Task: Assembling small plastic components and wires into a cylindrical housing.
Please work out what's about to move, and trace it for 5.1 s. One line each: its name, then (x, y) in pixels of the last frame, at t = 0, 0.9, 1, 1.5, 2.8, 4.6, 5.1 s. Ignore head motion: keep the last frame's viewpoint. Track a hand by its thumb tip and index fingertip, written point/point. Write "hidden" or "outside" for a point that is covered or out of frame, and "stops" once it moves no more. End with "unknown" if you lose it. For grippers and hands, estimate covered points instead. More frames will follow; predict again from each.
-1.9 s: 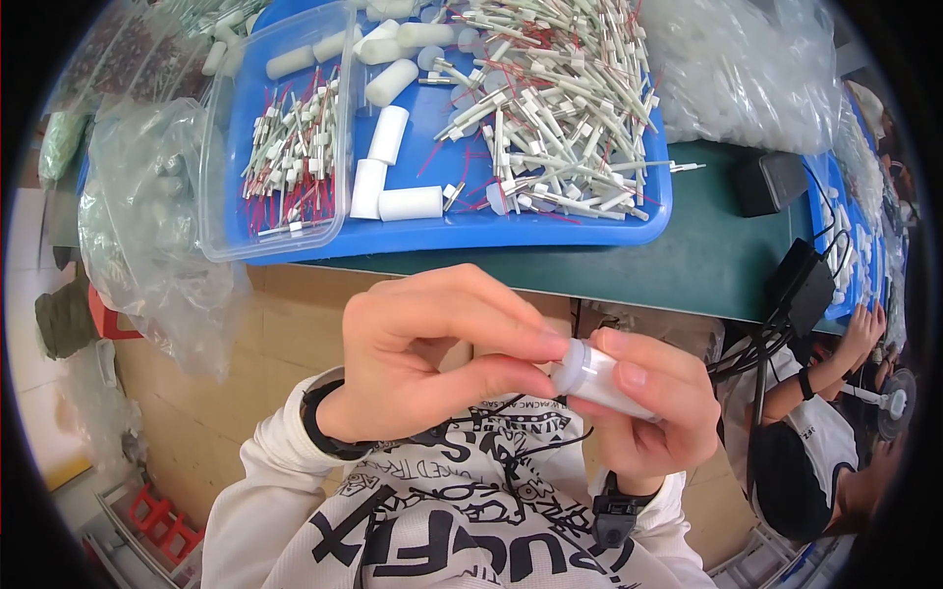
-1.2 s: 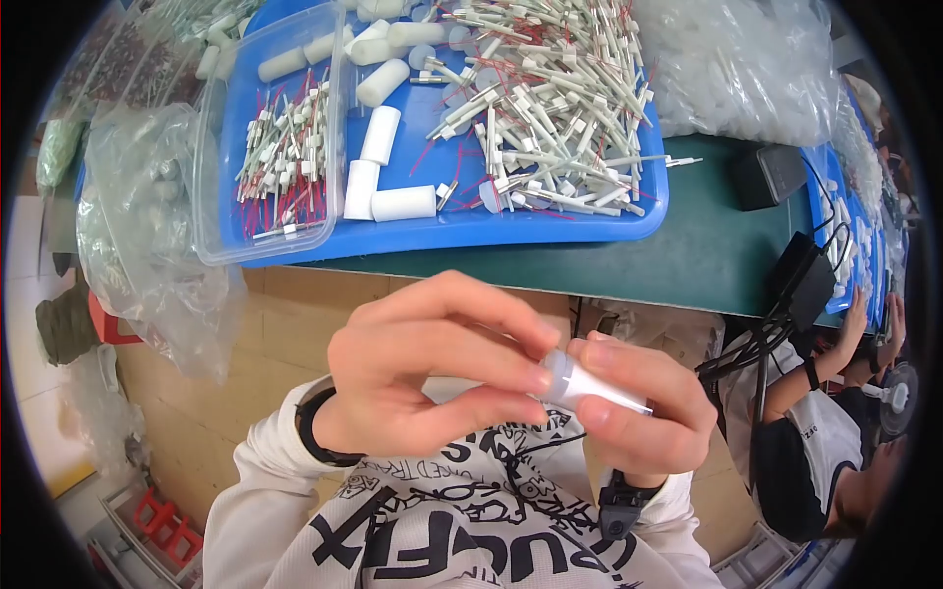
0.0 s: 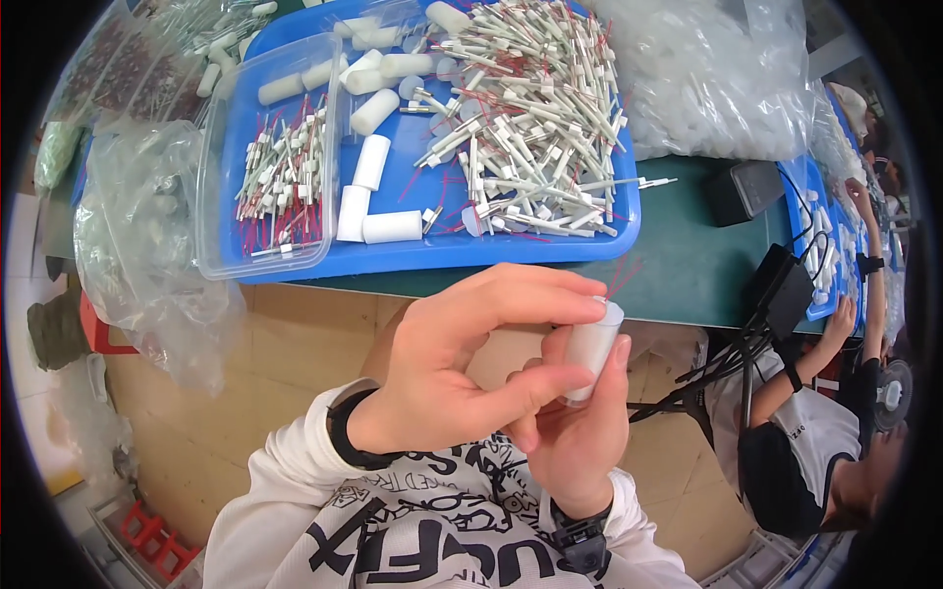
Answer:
assembled white cylinder with cap and red wires: (591, 350) (547, 313) (556, 309) (586, 303) (602, 324) (339, 366) (223, 416)
left hand: (568, 371)/(585, 304) (538, 318)/(550, 243) (554, 322)/(553, 238) (607, 333)/(578, 265) (597, 333)/(604, 303) unknown
right hand: (627, 338)/(529, 359) (584, 367)/(550, 325) (568, 373)/(579, 336) (570, 361)/(562, 348) (643, 321)/(599, 278) (343, 389)/(320, 337) (240, 419)/(219, 407)

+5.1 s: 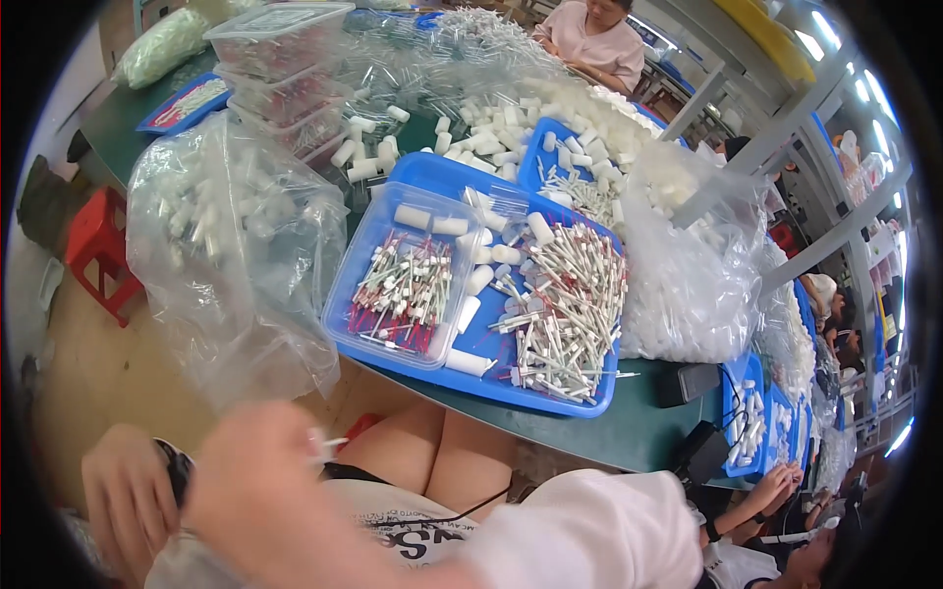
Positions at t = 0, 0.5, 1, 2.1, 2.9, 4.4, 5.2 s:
assembled white cylinder with cap and red wires: (315, 446) (271, 488) hidden hidden hidden hidden hidden
clear plastic bag of assembled cylinders: (236, 250) (236, 250) (188, 240) (244, 263) stops
left hand: (202, 524)/(219, 473) (211, 464)/(194, 441) (87, 261)/(91, 234) (285, 366)/(287, 277) (487, 257)/(498, 229) (500, 376)/(525, 335) (504, 361)/(514, 304)
right hand: (329, 454)/(318, 438) (291, 503)/(278, 492) (207, 355)/(218, 346) (490, 427)/(478, 395) (595, 326)/(608, 328) (534, 377)/(533, 366) (578, 264)/(565, 256)

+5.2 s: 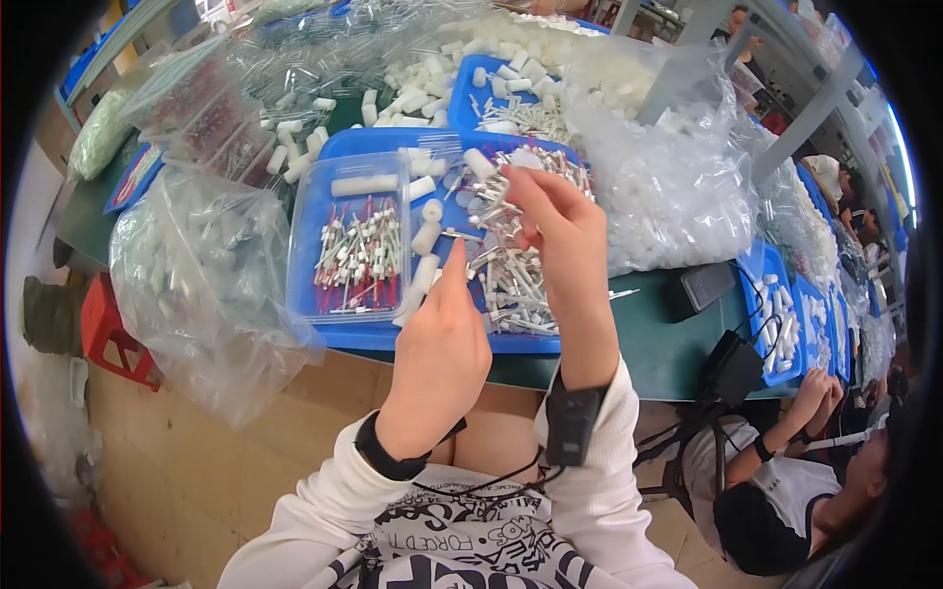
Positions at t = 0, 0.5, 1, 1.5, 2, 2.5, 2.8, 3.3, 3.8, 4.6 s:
thin rod with round cap and red wires: (504, 188) (613, 284) (601, 339) (632, 358) (612, 379) (605, 390) (610, 380) (598, 367) (559, 359) (373, 346)
left hand: (466, 308)/(459, 244) (545, 258)/(542, 210) (600, 350)/(598, 314) (592, 367)/(597, 322) (600, 399)/(608, 340) (589, 409)/(601, 353) (598, 391)/(591, 328) (577, 373)/(586, 328) (538, 353)/(555, 324) (349, 346)/(359, 304)
right hand: (516, 183)/(505, 180) (627, 303)/(590, 275) (599, 373)/(608, 346) (617, 394)/(638, 363) (596, 408)/(629, 386) (582, 421)/(622, 406) (594, 416)/(621, 395) (598, 393)/(577, 381) (571, 378)/(542, 374) (481, 256)/(473, 207)

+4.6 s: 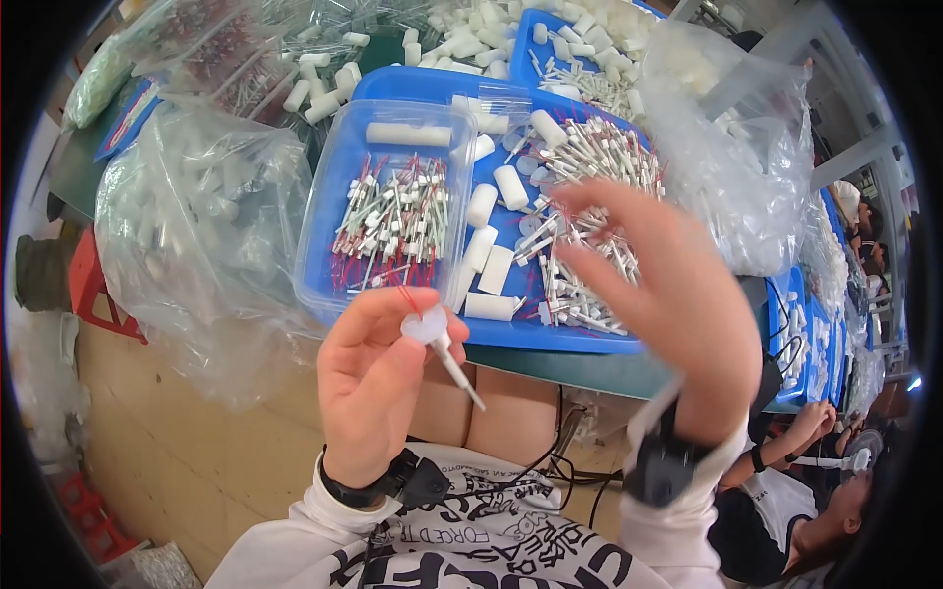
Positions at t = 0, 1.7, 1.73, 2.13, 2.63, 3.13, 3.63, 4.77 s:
thin rod with round cap and red wires: (441, 348) (585, 379) (584, 375) (541, 323) (529, 337) (611, 353) (610, 373) (634, 406)
white foam cylinder: (511, 187) (511, 187) (511, 187) (511, 187) (596, 267) (677, 361) (662, 392) (676, 416)
left hand: (408, 345)/(423, 291) (564, 382)/(565, 338) (563, 390)/(560, 337) (516, 336)/(526, 294) (499, 362)/(498, 310) (587, 372)/(593, 328) (592, 383)/(597, 350) (609, 418)/(629, 394)
right hand: (571, 246)/(565, 185) (626, 314)/(632, 288) (620, 309)/(625, 284) (614, 286)/(630, 249) (505, 171)/(507, 144) (664, 381)/(684, 335) (649, 403)/(668, 374) (670, 435)/(692, 412)

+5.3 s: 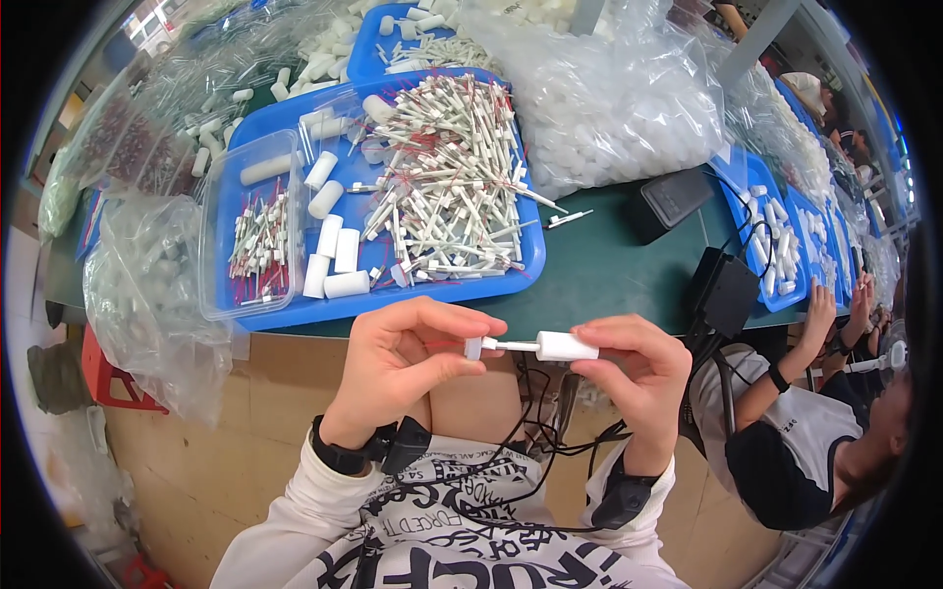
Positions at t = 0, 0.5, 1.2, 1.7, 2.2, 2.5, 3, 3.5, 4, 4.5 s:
thin rod with round cap and red wires: (495, 346) (498, 355) (499, 354) (467, 350) (506, 336) (530, 343) (570, 308) (488, 285) (469, 279) (473, 295)
white foam cylinder: (567, 346) (545, 356) (527, 349) (498, 342) (540, 345) (557, 354) (606, 321) (517, 305) (498, 290) (506, 305)
clear tube housing: hidden hidden hidden hidden hidden hidden hidden (511, 366) (493, 338) (594, 358)
left hand: (474, 366)/(477, 334) (483, 372)/(496, 338) (485, 362)/(498, 331) (455, 357)/(462, 334) (419, 246)/(413, 191) (343, 121)/(311, 110) (357, 273)/(346, 177) (493, 382)/(494, 327) (459, 344)/(471, 308) (479, 312)/(464, 278)
right hand: (579, 364)/(584, 332) (559, 376)/(562, 342) (545, 366)/(548, 336) (513, 363)/(511, 326) (525, 363)/(537, 329) (543, 367)/(560, 331) (576, 338)/(591, 296) (552, 314)/(526, 275) (506, 352)/(506, 312) (578, 375)/(595, 318)

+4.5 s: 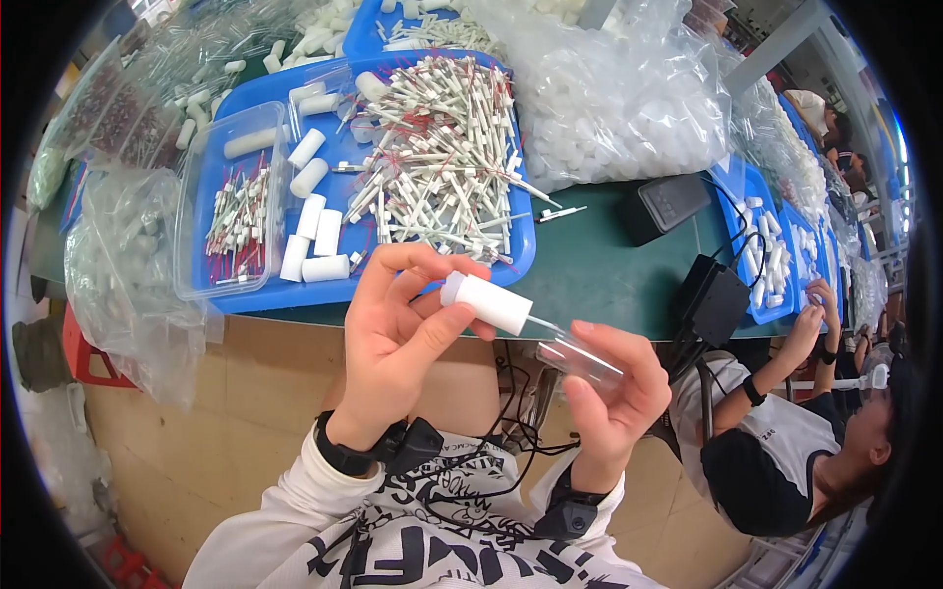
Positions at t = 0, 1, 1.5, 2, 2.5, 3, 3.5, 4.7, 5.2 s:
thin rod with round cap and red wires: (458, 290) (445, 328) (438, 330) (466, 326) (490, 350) (504, 361) (515, 365) (509, 377) (512, 395)
white foam cylinder: (494, 303) (484, 329) (472, 337) (501, 337) (523, 362) (538, 374) (543, 377) (547, 387) (543, 406)
clear tube housing: (581, 362) (554, 353) (542, 358) (549, 358) (535, 369) (543, 377) (546, 378) (550, 388) (546, 407)
left hand: (464, 308)/(450, 272) (467, 346)/(463, 318) (462, 352)/(469, 319) (439, 332)/(446, 310) (463, 359)/(475, 341) (479, 370)/(495, 348) (481, 380)/(506, 358) (493, 392)/(506, 354) (497, 415)/(503, 370)
right hand: (563, 379)/(584, 321) (545, 377)/(547, 327) (530, 372)/(537, 324) (534, 376)/(544, 326) (514, 383)/(526, 339) (525, 386)/(540, 349) (525, 386)/(542, 355) (523, 394)/(538, 351) (521, 415)/(537, 373)

